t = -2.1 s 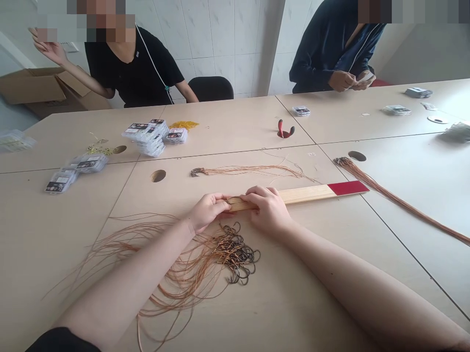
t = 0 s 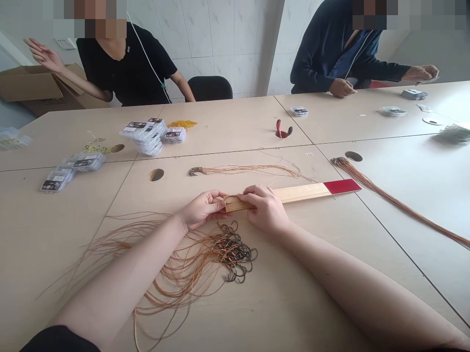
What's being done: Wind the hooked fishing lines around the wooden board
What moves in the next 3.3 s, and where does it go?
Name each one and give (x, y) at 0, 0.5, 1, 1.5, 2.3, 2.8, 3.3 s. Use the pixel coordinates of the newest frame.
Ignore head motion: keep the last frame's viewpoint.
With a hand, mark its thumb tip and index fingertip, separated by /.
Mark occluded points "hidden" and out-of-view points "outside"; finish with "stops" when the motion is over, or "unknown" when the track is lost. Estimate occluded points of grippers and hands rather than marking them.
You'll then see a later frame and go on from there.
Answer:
wooden board with red end: (292, 194) (293, 195) (297, 190) (307, 189) (291, 196) stops
orange fishing line with hook: (232, 198) (233, 200) (243, 187) (283, 178) (231, 199) (232, 200) (231, 203)
left hand: (227, 204)/(230, 199) (227, 203)/(230, 200) (223, 193)/(230, 199) (223, 195)/(231, 200) (215, 204)/(222, 196) (226, 211)/(229, 200) (228, 212)/(229, 202)
right hand: (256, 208)/(238, 199) (256, 209)/(238, 200) (272, 200)/(251, 189) (306, 196)/(290, 183) (256, 208)/(237, 198) (248, 207)/(237, 197) (244, 213)/(236, 200)

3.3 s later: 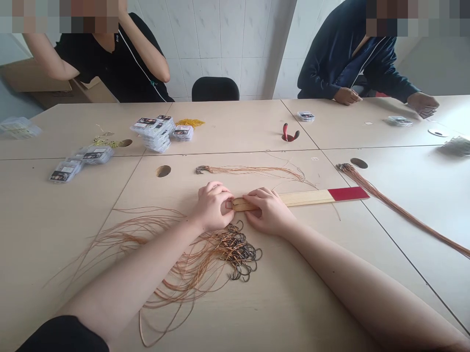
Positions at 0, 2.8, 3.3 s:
left hand: (234, 210)/(236, 201) (229, 211)/(226, 212) (230, 203)/(230, 206)

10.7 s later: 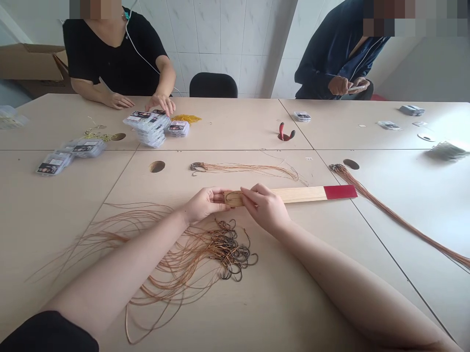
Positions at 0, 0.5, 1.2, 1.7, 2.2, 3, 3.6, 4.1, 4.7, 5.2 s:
left hand: (232, 209)/(236, 194) (230, 199)/(232, 190) (229, 200)/(232, 193) (229, 200)/(232, 196) (231, 201)/(234, 198) (231, 202)/(234, 198) (231, 201)/(235, 198) stops
right hand: (245, 197)/(239, 192) (251, 194)/(244, 188) (240, 204)/(231, 191) (241, 205)/(232, 191) stops

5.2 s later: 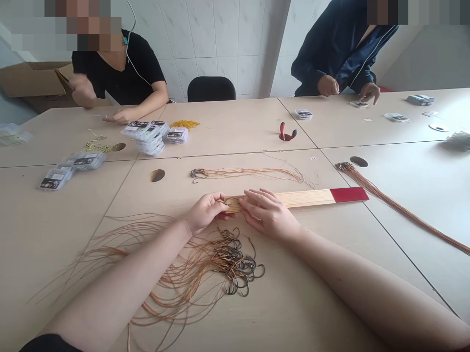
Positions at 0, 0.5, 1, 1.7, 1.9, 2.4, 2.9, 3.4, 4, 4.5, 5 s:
wooden board with red end: (297, 199) (296, 198) (297, 199) (306, 194) (305, 194) (315, 190) (314, 191) (322, 222) (328, 233) (304, 203) (299, 199)
orange fishing line with hook: (231, 199) (232, 198) (232, 200) (235, 204) (235, 204) (237, 213) (234, 207) (235, 202) (240, 212) (235, 200) (235, 201)
left hand: (232, 207)/(232, 204) (231, 207)/(232, 204) (230, 208)/(232, 205) (230, 214)/(230, 211) (230, 214)/(230, 211) (228, 226)/(238, 219) (229, 222)/(231, 217) (229, 210)/(227, 208) (231, 213)/(236, 212) (232, 206)/(231, 204) (234, 207)/(231, 207)
right hand: (248, 213)/(240, 202) (247, 214)/(240, 200) (252, 210)/(241, 201) (257, 211)/(243, 207) (256, 210)/(244, 207) (259, 217)/(252, 219) (258, 215)/(248, 214) (259, 219)/(242, 210) (259, 227)/(248, 218) (255, 212)/(241, 200) (252, 212)/(240, 199)

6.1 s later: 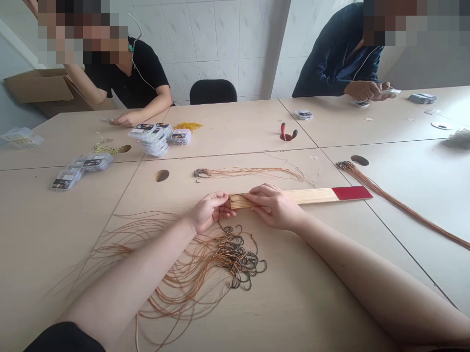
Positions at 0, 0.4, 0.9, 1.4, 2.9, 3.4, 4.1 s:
orange fishing line with hook: (238, 197) (237, 197) (239, 192) (260, 190) (235, 200) stops
left hand: (230, 198)/(231, 201) (232, 200)/(230, 203) (224, 193)/(233, 198) (224, 194)/(234, 198) (232, 209)/(233, 198) (231, 208)/(232, 199) (225, 206)/(227, 203)
right hand: (255, 208)/(244, 196) (254, 209)/(243, 196) (261, 208)/(247, 192) (289, 214)/(271, 187) (249, 210)/(238, 199) (249, 211)/(241, 207) (248, 215)/(237, 209)

